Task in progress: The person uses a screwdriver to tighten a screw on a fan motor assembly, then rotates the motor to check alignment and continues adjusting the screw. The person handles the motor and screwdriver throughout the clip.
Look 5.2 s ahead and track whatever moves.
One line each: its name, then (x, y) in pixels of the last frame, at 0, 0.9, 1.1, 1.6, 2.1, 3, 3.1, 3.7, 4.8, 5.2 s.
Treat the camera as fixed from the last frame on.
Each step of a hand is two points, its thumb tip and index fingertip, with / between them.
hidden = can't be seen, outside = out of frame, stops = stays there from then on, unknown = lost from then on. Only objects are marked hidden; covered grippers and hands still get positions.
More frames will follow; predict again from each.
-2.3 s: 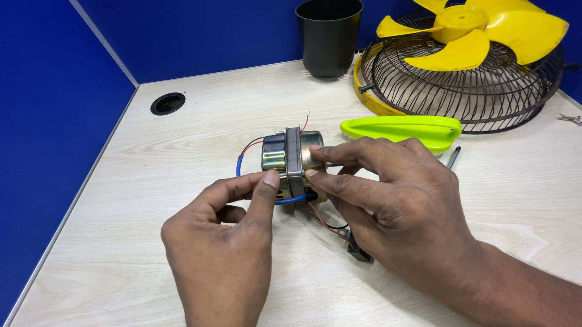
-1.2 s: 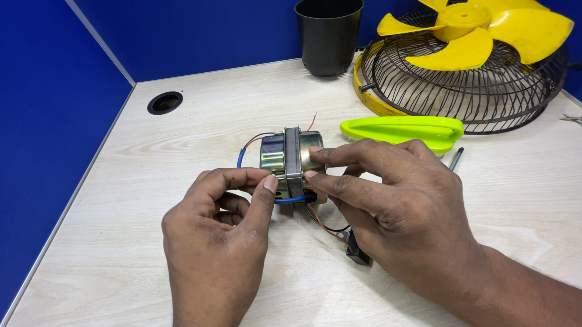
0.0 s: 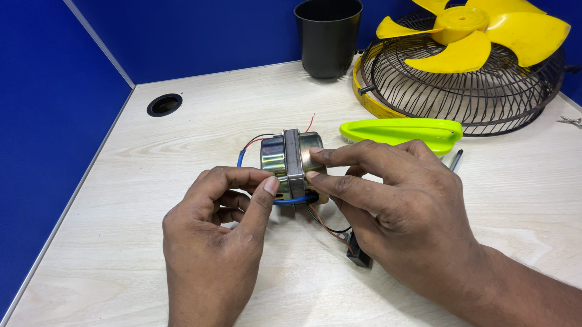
left hand: (271, 187)/(269, 182) (282, 188)/(264, 187) (270, 164)/(266, 186) (262, 162)/(268, 178) (270, 165)/(268, 184) (276, 179)/(268, 190) (281, 183)/(267, 188) (285, 194)/(270, 194) (285, 190)/(271, 201) (284, 193)/(270, 204)

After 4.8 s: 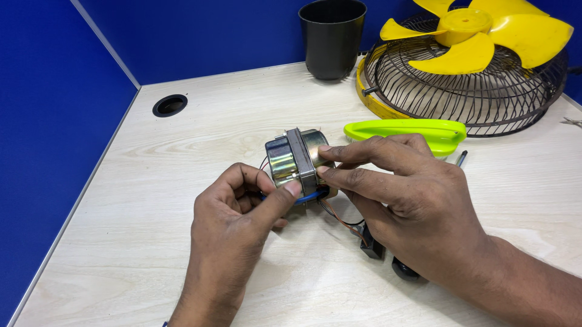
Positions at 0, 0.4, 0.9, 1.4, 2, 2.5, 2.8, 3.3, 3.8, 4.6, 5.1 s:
left hand: (293, 188)/(278, 199) (291, 190)/(277, 202) (299, 190)/(284, 197) (299, 186)/(285, 199) (287, 167)/(285, 201) (289, 177)/(287, 199) (293, 172)/(285, 203) (291, 171)/(285, 204) (295, 193)/(271, 174) (290, 189)/(286, 176) (290, 191)/(288, 182)

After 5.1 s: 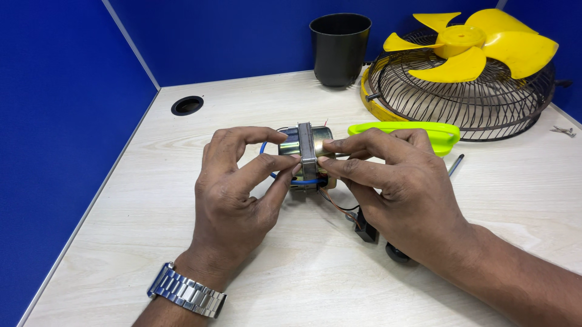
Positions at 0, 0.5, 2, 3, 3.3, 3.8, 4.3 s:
black-handled screwdriver: (429, 207) (429, 207) (415, 166) (409, 159) (410, 159) (409, 154) (419, 148)
right hand: (342, 183)/(323, 169) (403, 170)/(453, 162) (435, 175)/(425, 148) (425, 168)/(416, 145) (427, 168)/(417, 146) (425, 166)/(412, 140) (430, 160)/(428, 134)

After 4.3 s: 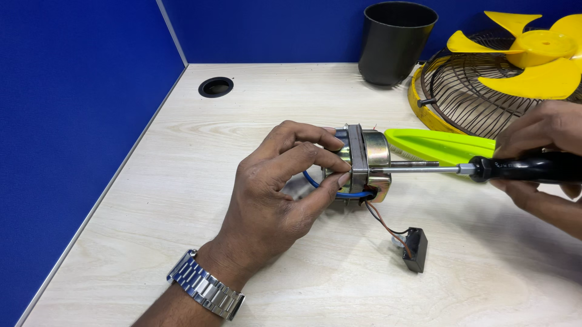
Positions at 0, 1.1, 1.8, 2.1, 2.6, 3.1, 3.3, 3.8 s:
metal fan motor with wires: (357, 163) (357, 162) (357, 164) (356, 163) (356, 165) (353, 169) (362, 172) (354, 175)
black-handled screwdriver: (476, 169) (478, 163) (476, 169) (477, 172) (468, 171) (475, 175) (475, 176) (466, 179)
right hand: (491, 185)/(492, 154) (500, 185)/(497, 158) (499, 189)/(510, 156) (490, 197)/(494, 172) (497, 177)/(492, 166) (494, 195)/(488, 172) (494, 199)/(491, 172) (489, 202)/(483, 173)

